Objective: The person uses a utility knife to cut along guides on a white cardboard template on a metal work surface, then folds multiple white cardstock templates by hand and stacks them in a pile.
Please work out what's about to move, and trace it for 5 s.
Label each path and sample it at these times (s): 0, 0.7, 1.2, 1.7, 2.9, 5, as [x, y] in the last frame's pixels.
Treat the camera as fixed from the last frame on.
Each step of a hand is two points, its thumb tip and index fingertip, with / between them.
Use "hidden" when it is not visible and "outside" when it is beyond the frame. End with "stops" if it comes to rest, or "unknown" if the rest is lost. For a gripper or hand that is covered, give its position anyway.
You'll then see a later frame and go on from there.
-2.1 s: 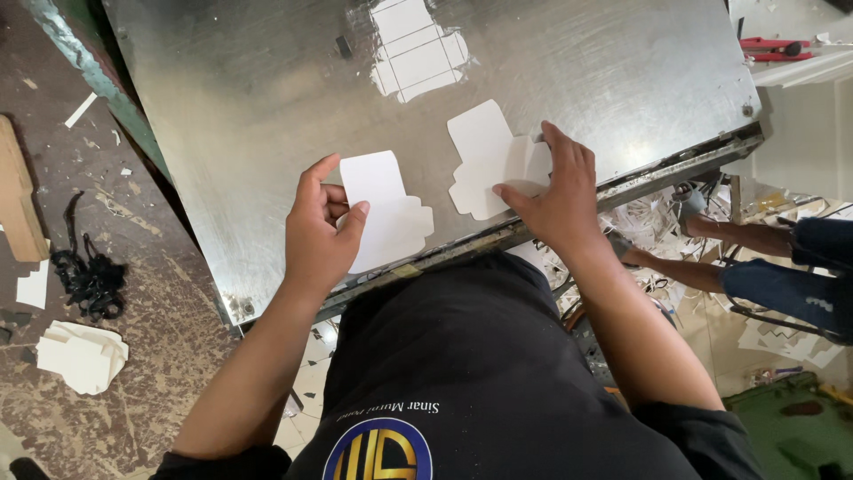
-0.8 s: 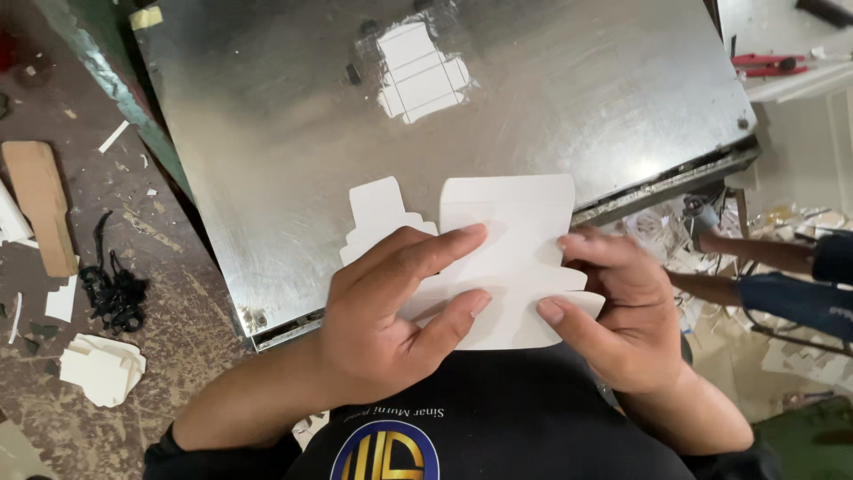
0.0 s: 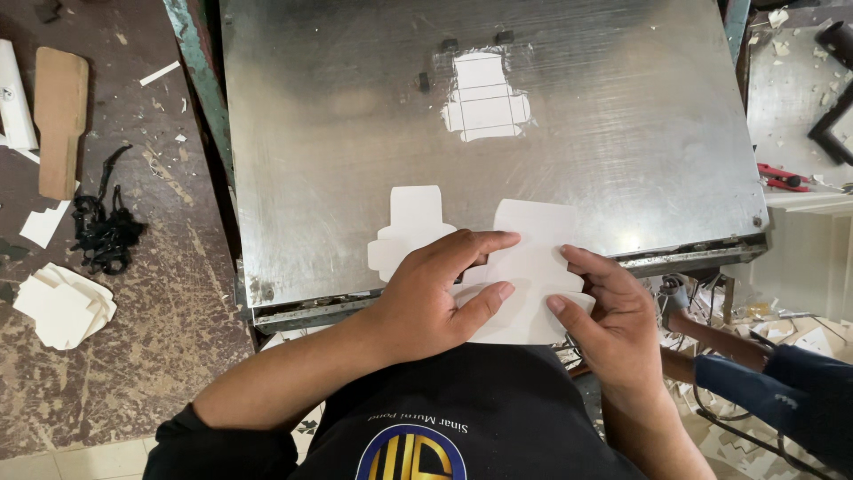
white die-cut box blank: [528, 273] [557, 212] [545, 236] [547, 250] [550, 246] hidden
left hand: [508, 292]/[519, 243] [475, 168]/[477, 145] outside outside outside unknown
right hand: [551, 309]/[568, 258] [586, 230]/[596, 198] [578, 228]/[577, 205] [580, 231]/[579, 207] [584, 229]/[583, 204] outside

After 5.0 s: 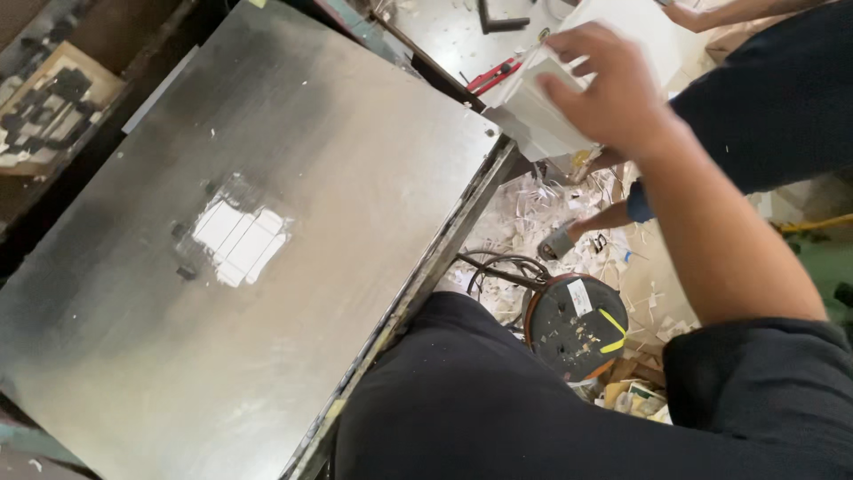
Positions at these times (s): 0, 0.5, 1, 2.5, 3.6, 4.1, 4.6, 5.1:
white cardstock sheet: [586, 73] [602, 53] [622, 41] [349, 298] [227, 248] [263, 251] [275, 258] [297, 273]
right hand: [542, 82]/[542, 57] [638, 50]/[667, 40] [609, 123]/[611, 101] [400, 225]/[403, 246] [297, 251]/[282, 229] [332, 258]/[323, 237] [344, 270]/[332, 247] [357, 291]/[349, 270]

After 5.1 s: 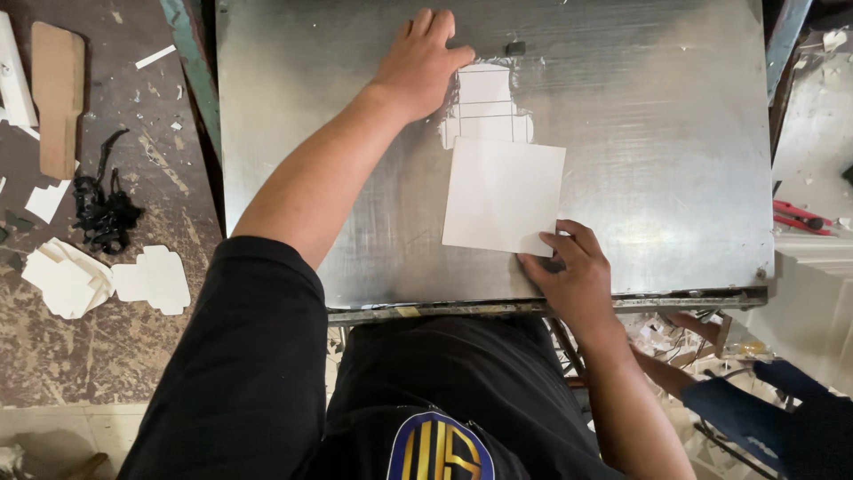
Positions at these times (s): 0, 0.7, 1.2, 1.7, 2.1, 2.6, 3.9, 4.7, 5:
white cardstock sheet: [504, 196] [513, 189] [512, 189] [503, 138] [504, 126] [520, 154] [472, 117] [463, 128] [466, 103]
dark metal press lever: [344, 341] [344, 341] [344, 341] [344, 341] [344, 341] [344, 341] [344, 341] [342, 337] [337, 311]
left hand: [427, 75]/[461, 73] [442, 73]/[454, 74] [473, 65]/[473, 57] [347, 86]/[355, 83] [414, 104]/[414, 108] [446, 67]/[458, 70] [342, 397]/[352, 404] [338, 395]/[327, 377] [336, 361]/[324, 343]
right hand: [526, 262]/[544, 243] [530, 261]/[549, 240] [531, 260]/[548, 240] [529, 207]/[549, 185] [537, 194]/[553, 172] [543, 221]/[562, 203] [514, 178]/[528, 152] [505, 187]/[522, 152] [497, 182]/[549, 88]

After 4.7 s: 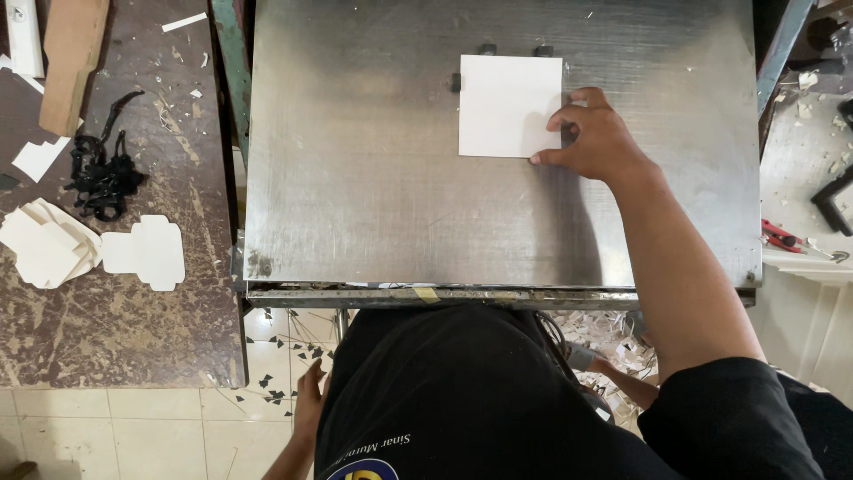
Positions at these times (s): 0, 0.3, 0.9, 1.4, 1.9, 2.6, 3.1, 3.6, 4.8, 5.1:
white cardstock sheet: [510, 107] [528, 74] [528, 74] [528, 74] [528, 74] [513, 148] [559, 251] [562, 255] [602, 278] [598, 280]
steel press platen: [504, 117] [504, 117] hidden hidden [513, 119] [521, 135] stops
dark metal press lever: [343, 325] [342, 297] [351, 218] [355, 260] hidden hidden hidden hidden hidden hidden
left hand: [336, 384]/[322, 367] [339, 347]/[325, 330] [350, 269]/[350, 248] [329, 87]/[294, 31] [351, 292]/[319, 285] [440, 187]/[422, 166] [506, 199]/[523, 200] [490, 216]/[486, 194] [545, 279]/[538, 269] [541, 274]/[531, 272]
right hand: [536, 173]/[552, 143] [538, 161]/[590, 79] [502, 293]/[506, 266] [506, 276]/[516, 240] [607, 165]/[605, 154] [541, 212]/[545, 189] [565, 256]/[562, 238] [568, 255]/[562, 238] [584, 307]/[644, 273] [548, 351]/[608, 292]

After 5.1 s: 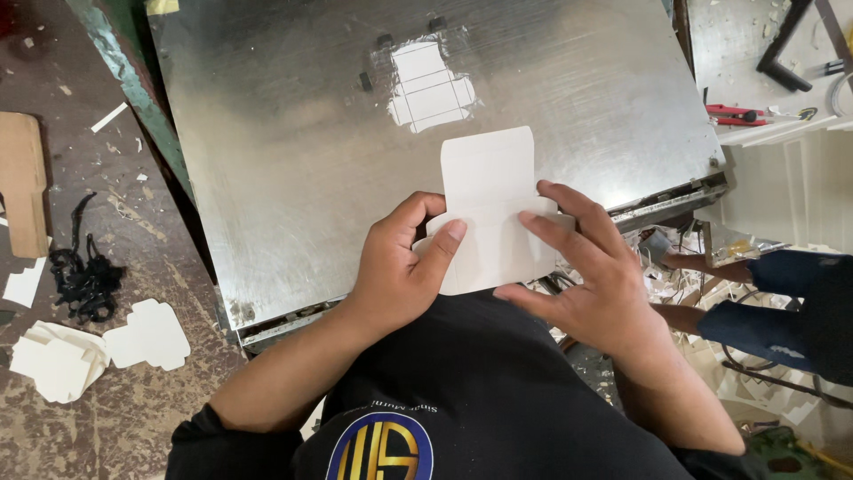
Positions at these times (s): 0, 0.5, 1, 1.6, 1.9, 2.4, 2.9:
white cardstock sheet: [489, 216] [478, 220] [497, 192] [466, 195] [429, 226] [505, 248] [523, 283]
white die-cut box blank: hidden hidden [371, 196] [133, 338] stops
left hand: [459, 231]/[455, 233] [415, 217]/[459, 217] [339, 225]/[343, 217] [175, 268]/[125, 268] [432, 248]/[409, 175] [487, 273]/[490, 236] [497, 292]/[497, 281]
right hand: [499, 301]/[528, 225] [517, 299]/[518, 256] [584, 208]/[565, 201] [515, 251]/[518, 252] [481, 290]/[490, 278] [533, 282]/[552, 246] [551, 297]/[565, 290]

